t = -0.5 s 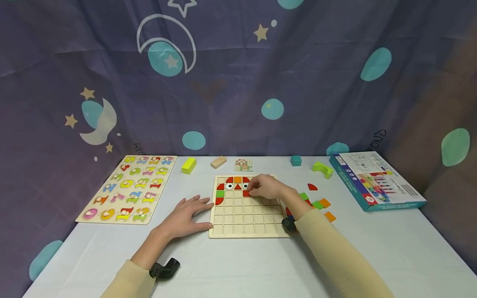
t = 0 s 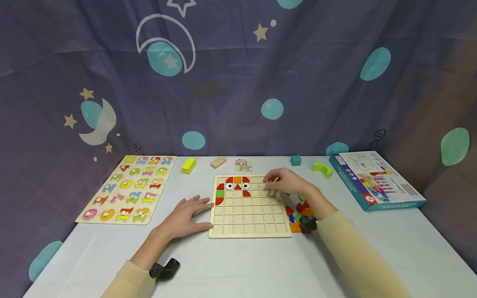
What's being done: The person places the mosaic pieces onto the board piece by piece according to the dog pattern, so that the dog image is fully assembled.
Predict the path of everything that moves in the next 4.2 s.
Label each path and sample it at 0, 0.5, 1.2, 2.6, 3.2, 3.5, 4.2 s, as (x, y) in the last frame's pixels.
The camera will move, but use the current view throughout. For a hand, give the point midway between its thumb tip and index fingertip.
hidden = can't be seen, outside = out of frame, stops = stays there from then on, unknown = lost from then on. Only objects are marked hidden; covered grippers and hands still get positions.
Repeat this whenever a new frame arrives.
red quarter-circle tile: (308, 204) (308, 204) (308, 204) (307, 204) (308, 200) (302, 195) (286, 195)
right hand: (272, 185) (300, 190) (313, 202) (311, 204) (312, 203) (306, 197) (291, 196)

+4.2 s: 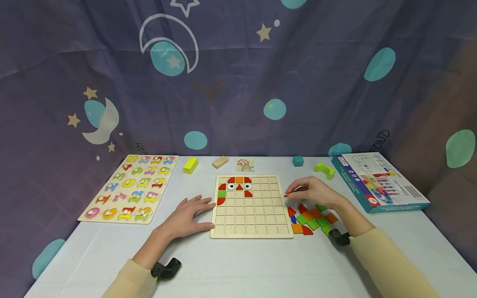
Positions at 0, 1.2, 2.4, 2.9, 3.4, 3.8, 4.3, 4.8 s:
red quarter-circle tile: (288, 195) (271, 196) (249, 200) stops
right hand: (294, 196) (277, 197) (255, 201) (257, 202) (259, 200) (274, 193) (296, 196) (307, 203)

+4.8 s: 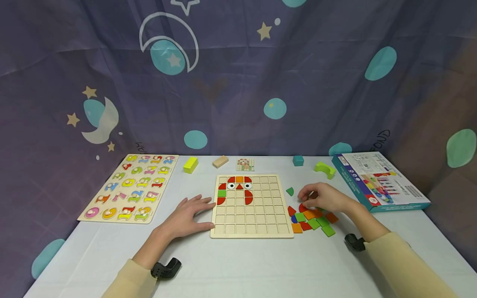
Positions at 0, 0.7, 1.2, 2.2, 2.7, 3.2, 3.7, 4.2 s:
red quarter-circle tile: (303, 208) (304, 206) (294, 200) (248, 190) (234, 190) (232, 194) stops
right hand: (307, 203) (310, 209) (300, 197) (254, 187) (241, 187) (238, 190) (236, 193) (241, 196)

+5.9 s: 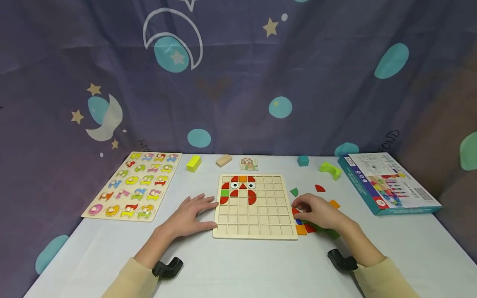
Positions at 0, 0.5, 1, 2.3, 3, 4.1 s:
red quarter-circle tile: (295, 211) (296, 209) (298, 203) (247, 199) (234, 199) (234, 201)
right hand: (299, 214) (300, 212) (300, 206) (253, 200) (239, 200) (248, 196)

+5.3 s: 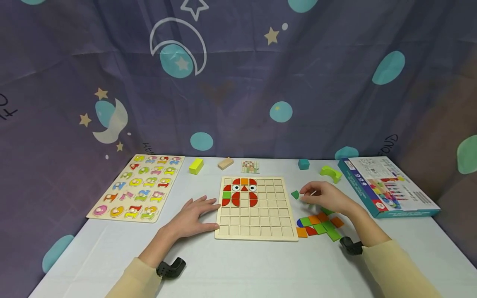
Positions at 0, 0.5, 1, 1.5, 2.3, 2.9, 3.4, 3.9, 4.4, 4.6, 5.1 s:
orange square tile: (314, 219) (314, 219) (315, 219) (308, 209) (259, 199) (247, 201) stops
right hand: (307, 198) (317, 219) (319, 222) (313, 209) (265, 199) (253, 199) (251, 201) (268, 194) (301, 191) (307, 193) (315, 200)

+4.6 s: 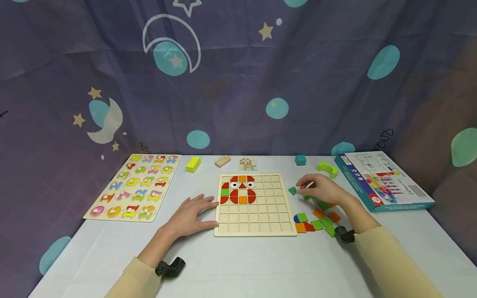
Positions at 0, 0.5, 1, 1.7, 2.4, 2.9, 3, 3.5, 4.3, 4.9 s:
green square tile: (307, 196) (306, 195) (303, 194) (271, 193) (245, 203) (243, 207) stops
right hand: (304, 190) (312, 196) (309, 193) (277, 191) (252, 201) (249, 207) (249, 207) (260, 199) (298, 208) (307, 219)

